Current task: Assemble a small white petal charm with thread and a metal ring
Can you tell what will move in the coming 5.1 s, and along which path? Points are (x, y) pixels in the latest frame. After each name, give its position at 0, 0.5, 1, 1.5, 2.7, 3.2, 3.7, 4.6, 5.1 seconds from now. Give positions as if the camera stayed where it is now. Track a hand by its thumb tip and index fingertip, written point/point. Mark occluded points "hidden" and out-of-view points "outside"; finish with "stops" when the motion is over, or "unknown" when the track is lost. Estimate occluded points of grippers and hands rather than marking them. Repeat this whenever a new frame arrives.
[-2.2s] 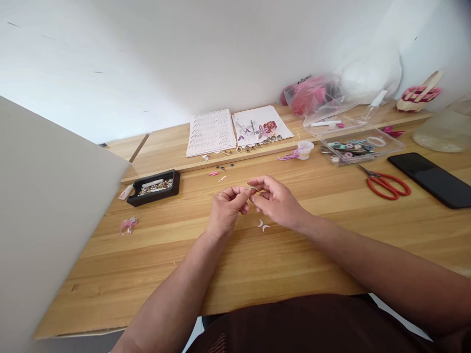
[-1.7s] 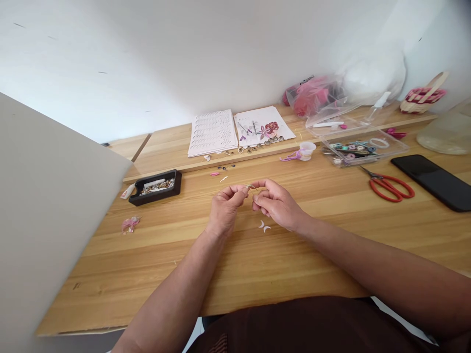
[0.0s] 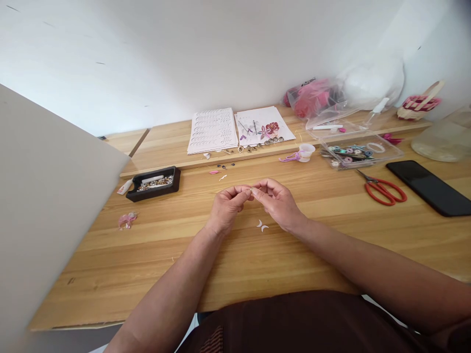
small curved petal piece wrapped with thread: (251, 189) (253, 190) (253, 189) (254, 189) (253, 189) (246, 184) (245, 184) (258, 199) (244, 186)
left hand: (252, 190)/(252, 194) (253, 193)/(250, 192) (251, 192)/(250, 193) (255, 193)/(251, 193) (253, 189)/(249, 193) (244, 183)/(241, 189) (243, 184)/(239, 188) (256, 198)/(252, 201) (243, 185)/(240, 189)
right hand: (251, 189)/(252, 191) (254, 189)/(256, 190) (254, 188)/(259, 191) (255, 187)/(260, 191) (253, 189)/(258, 191) (250, 193)/(251, 195) (252, 199)/(251, 201) (254, 189)/(256, 194) (252, 201)/(254, 207)

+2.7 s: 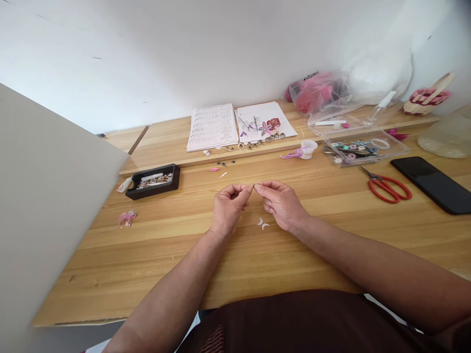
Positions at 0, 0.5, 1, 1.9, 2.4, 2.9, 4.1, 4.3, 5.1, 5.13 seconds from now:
small curved petal piece wrapped with thread: (253, 186) (247, 181) (245, 181) (259, 197) (245, 183) (258, 194) (248, 185) (253, 191) (246, 183) (247, 183)
left hand: (254, 186)/(250, 190) (244, 181)/(241, 187) (243, 181)/(239, 186) (257, 196)/(253, 199) (244, 183)/(240, 187) (257, 193)/(251, 196) (246, 184)/(241, 188) (252, 191)/(247, 194) (245, 183)/(240, 187) (246, 183)/(241, 187)
right hand: (254, 186)/(258, 189) (250, 191)/(252, 193) (252, 196)/(251, 199) (254, 187)/(256, 192) (252, 199)/(255, 205) (253, 190)/(257, 195) (253, 199)/(257, 203) (260, 188)/(261, 191) (252, 198)/(256, 202) (252, 197)/(256, 201)

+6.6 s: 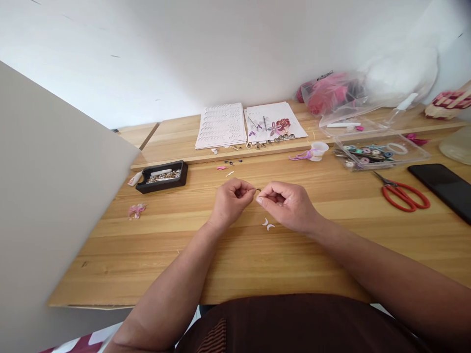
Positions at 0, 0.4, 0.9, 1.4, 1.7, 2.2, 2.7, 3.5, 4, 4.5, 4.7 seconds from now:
small curved petal piece wrapped with thread: (258, 190) (269, 196) (255, 186) (262, 190) (257, 185) (264, 190) stops
left hand: (256, 191)/(253, 193) (267, 198)/(261, 199) (252, 187)/(251, 190) (259, 189)/(254, 193) (254, 186)/(250, 189) (263, 190)/(256, 194) (255, 184)/(251, 188) (262, 187)/(257, 192) (262, 187)/(260, 191) (264, 191)/(260, 192) (263, 191)/(258, 194)
right hand: (260, 199)/(262, 204) (262, 188)/(267, 192) (257, 200)/(263, 205) (261, 191)/(267, 196) (259, 199)/(265, 204) (262, 188)/(268, 193) (260, 190)/(267, 197) (262, 197)/(260, 182) (262, 188)/(266, 190) stops

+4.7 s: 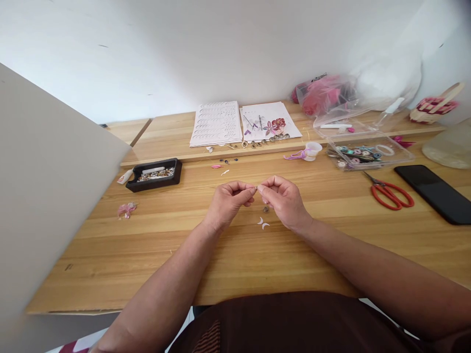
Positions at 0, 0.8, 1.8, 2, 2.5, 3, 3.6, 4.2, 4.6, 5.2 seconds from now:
left hand: (258, 190)/(254, 192) (257, 191)/(253, 192) (252, 192)/(253, 195) (253, 193)/(253, 196) (259, 188)/(256, 189) (259, 186)/(254, 192) (254, 183)/(253, 185) (256, 186)/(252, 185) (257, 186)/(253, 192) (250, 181)/(246, 186)

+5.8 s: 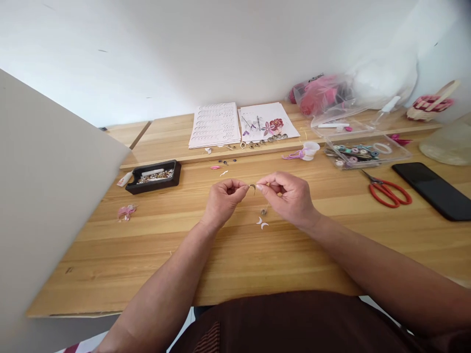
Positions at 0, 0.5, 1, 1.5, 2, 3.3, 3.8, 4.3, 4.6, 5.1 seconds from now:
small curved petal piece wrapped with thread: (252, 186) (260, 190) (249, 180) (260, 193) (258, 189) (262, 193) (258, 187) (249, 178) (250, 179) (257, 189)
left hand: (253, 185)/(247, 191) (259, 191)/(253, 195) (247, 180)/(243, 187) (260, 193)/(252, 197) (257, 189)/(250, 193) (262, 194)/(255, 196) (256, 187)/(249, 191) (248, 179)/(242, 185) (247, 180)/(243, 185) (256, 189)/(250, 192)
right hand: (260, 187)/(259, 190) (256, 185)/(260, 189) (254, 195)/(258, 199) (264, 180)/(262, 183) (257, 186)/(262, 188) (263, 180)/(261, 182) (257, 186)/(262, 188) (249, 195)/(256, 199) (253, 191)/(259, 197) (264, 183)/(262, 186)

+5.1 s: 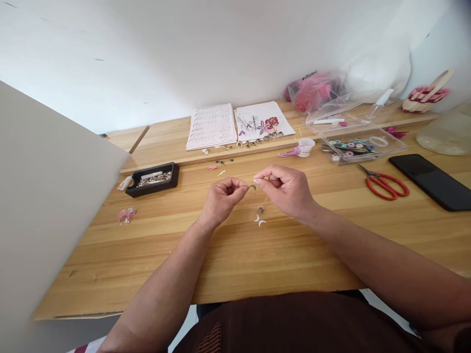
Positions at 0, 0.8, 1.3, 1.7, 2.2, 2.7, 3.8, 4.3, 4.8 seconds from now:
left hand: (251, 186)/(246, 190) (256, 190)/(248, 193) (244, 179)/(241, 184) (246, 184)/(243, 187) (254, 191)/(249, 194) (245, 181)/(241, 185) (257, 190)/(251, 195) stops
right hand: (258, 180)/(257, 183) (253, 182)/(256, 185) (244, 195)/(252, 199) (248, 198)/(250, 202) (250, 185)/(258, 189) (245, 193)/(253, 199) (254, 185)/(255, 192) (255, 181)/(258, 186) (256, 182)/(257, 187)

